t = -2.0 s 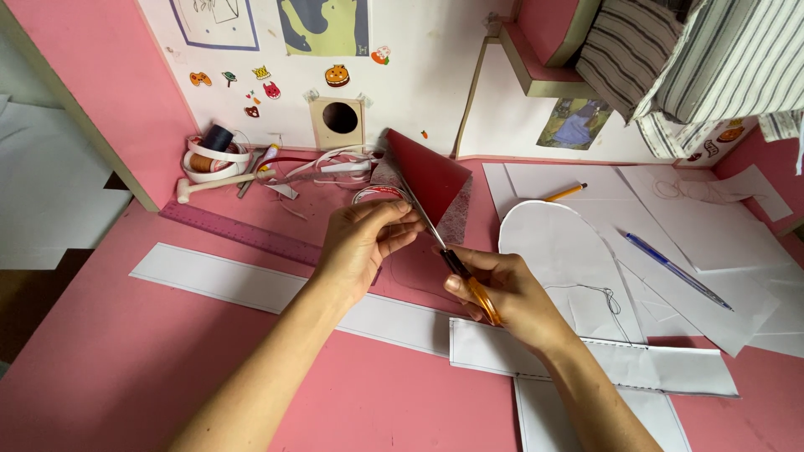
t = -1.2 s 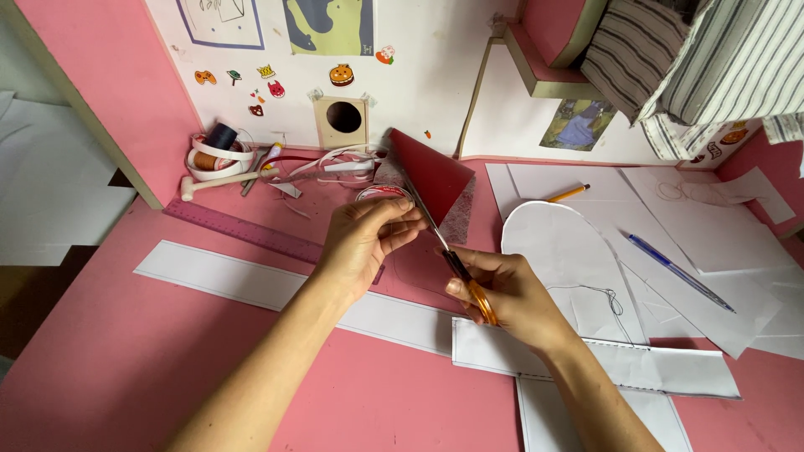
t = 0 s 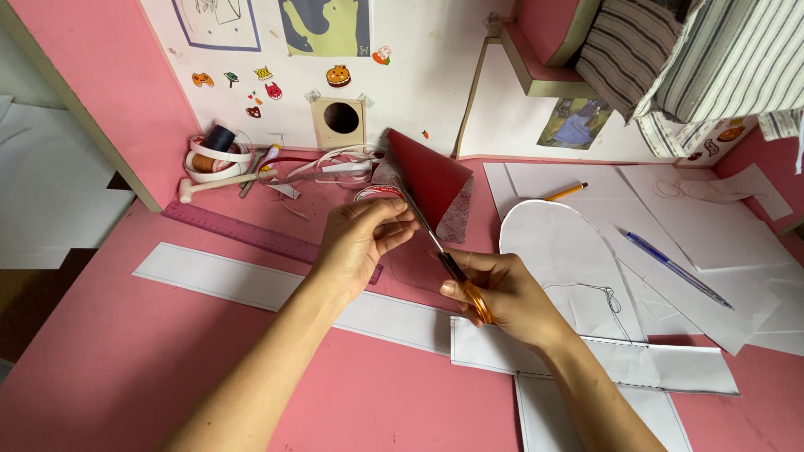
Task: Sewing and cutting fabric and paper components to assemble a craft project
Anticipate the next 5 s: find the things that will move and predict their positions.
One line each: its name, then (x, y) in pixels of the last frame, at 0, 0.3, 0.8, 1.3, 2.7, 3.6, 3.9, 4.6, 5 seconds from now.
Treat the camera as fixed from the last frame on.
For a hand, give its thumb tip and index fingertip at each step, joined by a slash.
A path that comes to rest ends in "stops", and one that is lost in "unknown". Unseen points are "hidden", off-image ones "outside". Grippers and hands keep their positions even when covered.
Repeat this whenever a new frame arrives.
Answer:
orange-handled scissors: (451, 265) (499, 225) (507, 222) (519, 234) stops
sewing needle: (406, 207) (412, 210) (422, 216) (434, 222) hidden outside outside outside outside
black sewing thread: (407, 288) (426, 291) (433, 295) (441, 269) (597, 273) outside outside outside outside
left hand: (403, 205)/(405, 203) (401, 205)/(405, 202) (416, 219)/(418, 224) (434, 221)/(440, 219) (336, 192)/(338, 191) outside outside outside outside
right hand: (441, 290)/(432, 253) (489, 245)/(515, 222) (504, 256)/(501, 239) (424, 290)/(435, 240) (777, 265)/(769, 270) outside outside outside outside

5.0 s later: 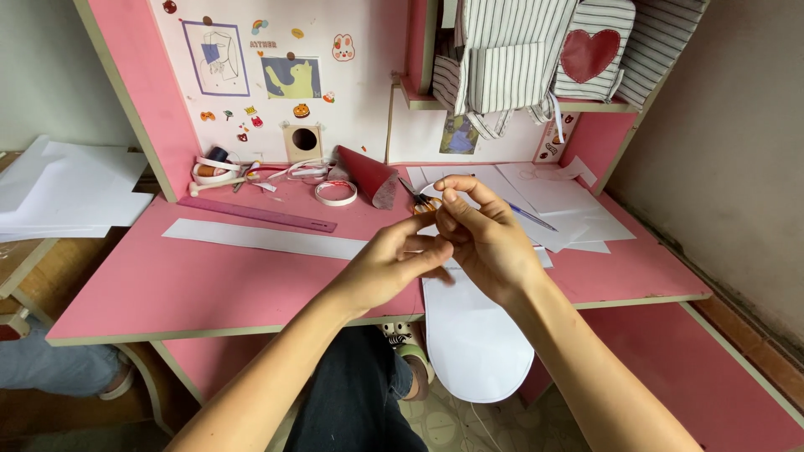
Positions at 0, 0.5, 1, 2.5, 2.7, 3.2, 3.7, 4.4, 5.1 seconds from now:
long white paper strip: (286, 241) (286, 241) (286, 241) (286, 241) (276, 242) (286, 214) (293, 222) (285, 224) (284, 224)
stitched white paper pattern assembly: (467, 279) (467, 279) (468, 266) (488, 270) stops
sewing needle: (443, 188) (452, 204) (479, 187) (403, 224) stops
black sewing thread: (445, 269) (466, 248) (472, 261) (448, 277) stops
left hand: (462, 251)/(458, 219) (412, 260)/(406, 230) (394, 255)/(384, 247) (390, 235)/(389, 214) (388, 250)/(387, 238) (388, 231)/(386, 233) stops
right hand: (446, 192)/(436, 185) (459, 197)/(453, 194) (492, 181)/(485, 197) (405, 220)/(404, 222) stops

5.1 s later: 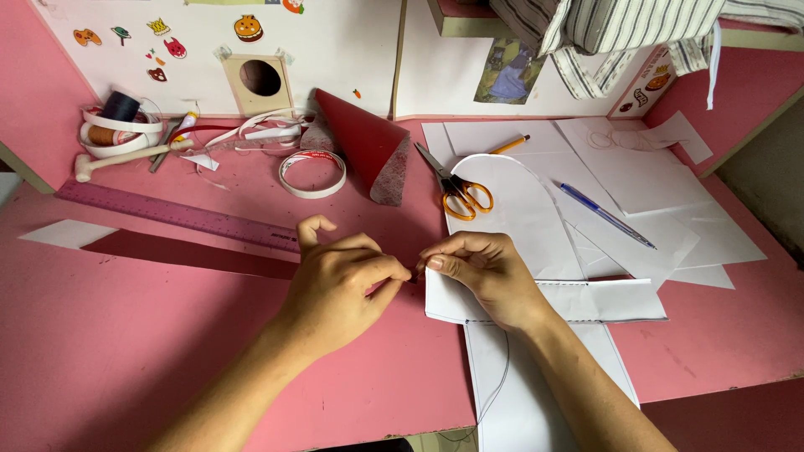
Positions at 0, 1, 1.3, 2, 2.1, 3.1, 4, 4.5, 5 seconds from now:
long white paper strip: (216, 257) (203, 261) (200, 254) (223, 288) (219, 292) (168, 330) (142, 377) stops
stitched white paper pattern assembly: (553, 301) (546, 303) (557, 302) (595, 335) (598, 340) (612, 396) (581, 360) (587, 399) (609, 406)
sewing needle: (420, 265) (410, 275) (409, 269) (410, 272) (408, 274) (400, 280) (195, 181) hidden hidden
black sewing thread: (502, 377) (503, 380) (505, 374) (531, 398) (535, 406) outside (435, 352) (405, 379) (343, 320)
left hand: (395, 269)/(393, 284) (393, 276)/(395, 278) (394, 273)/(401, 270) (399, 283)/(405, 286) (396, 282)/(400, 287) (397, 275)/(401, 280) (192, 176)/(191, 185) (310, 276)/(297, 268) (296, 282)/(299, 276)
right hand: (431, 258)/(423, 254) (417, 270)/(410, 277) (421, 268)/(412, 262) (418, 282)/(411, 270) (418, 286)/(410, 270) (403, 292)/(392, 286) (387, 295)/(395, 295) (403, 261)/(439, 316) (411, 265)/(446, 322)

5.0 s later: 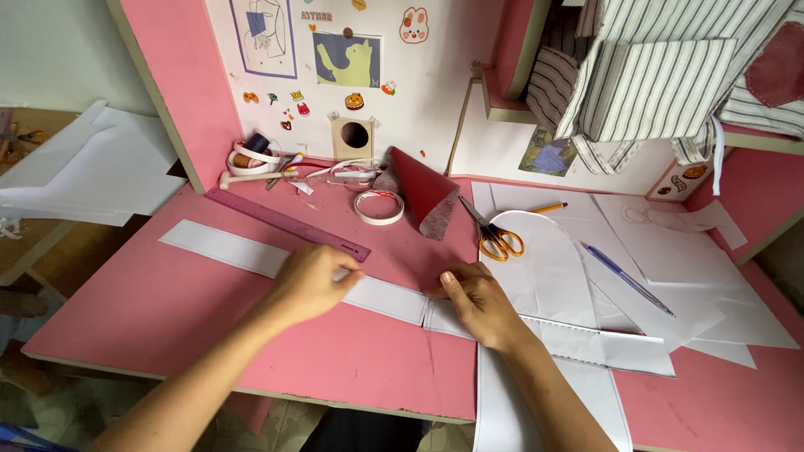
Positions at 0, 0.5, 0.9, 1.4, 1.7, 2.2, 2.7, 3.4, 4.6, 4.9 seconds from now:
sewing needle: hidden hidden hidden (466, 262) hidden hidden hidden (493, 266) (456, 248) (442, 265)
black sewing thread: (389, 285) (320, 275) (322, 299) (353, 313) (362, 326) (385, 354) (385, 354) (385, 354) (398, 294) (388, 293)
left hand: (357, 273)/(359, 271) (225, 255)/(222, 262) (208, 299)/(194, 278) (300, 289)/(312, 222) (442, 345)/(455, 248) (478, 334)/(484, 206) (423, 248)/(416, 182) (411, 262)/(415, 257) (437, 259)/(447, 239) (441, 258)/(444, 236)
right hand: (442, 269)/(463, 324) (442, 276)/(425, 295) (443, 277)/(424, 294) (468, 262)/(459, 258) (448, 297)/(429, 273) (456, 269)/(449, 263) (605, 217)/(595, 217) (500, 269)/(488, 267) (447, 267)/(436, 264) (436, 269)/(433, 266)

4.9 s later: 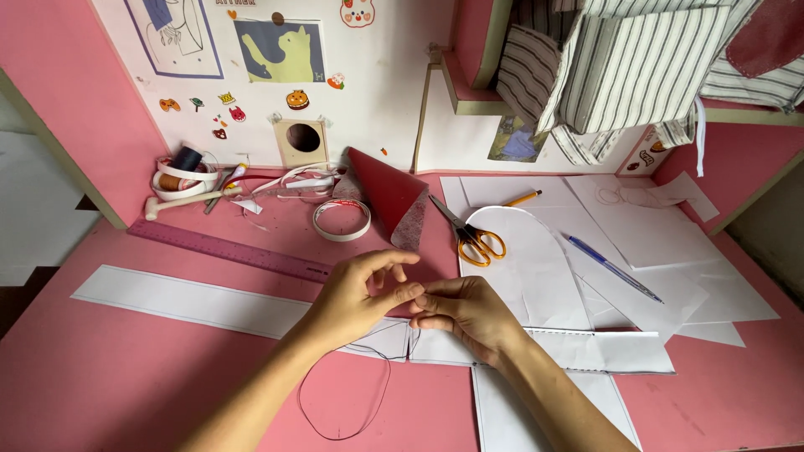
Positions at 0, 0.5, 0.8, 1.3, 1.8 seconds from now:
sewing needle: (418, 291) (395, 261) (400, 264) stops
black sewing thread: (358, 383) (362, 367) (373, 358) (384, 352) (383, 353)
left hand: (417, 289)/(417, 261) (405, 268)/(409, 258) (408, 266)/(412, 258) (411, 268)/(416, 259) (410, 273)/(413, 266)
right hand: (413, 299)/(408, 292) (419, 289)/(417, 263) (426, 283)/(424, 259) stops

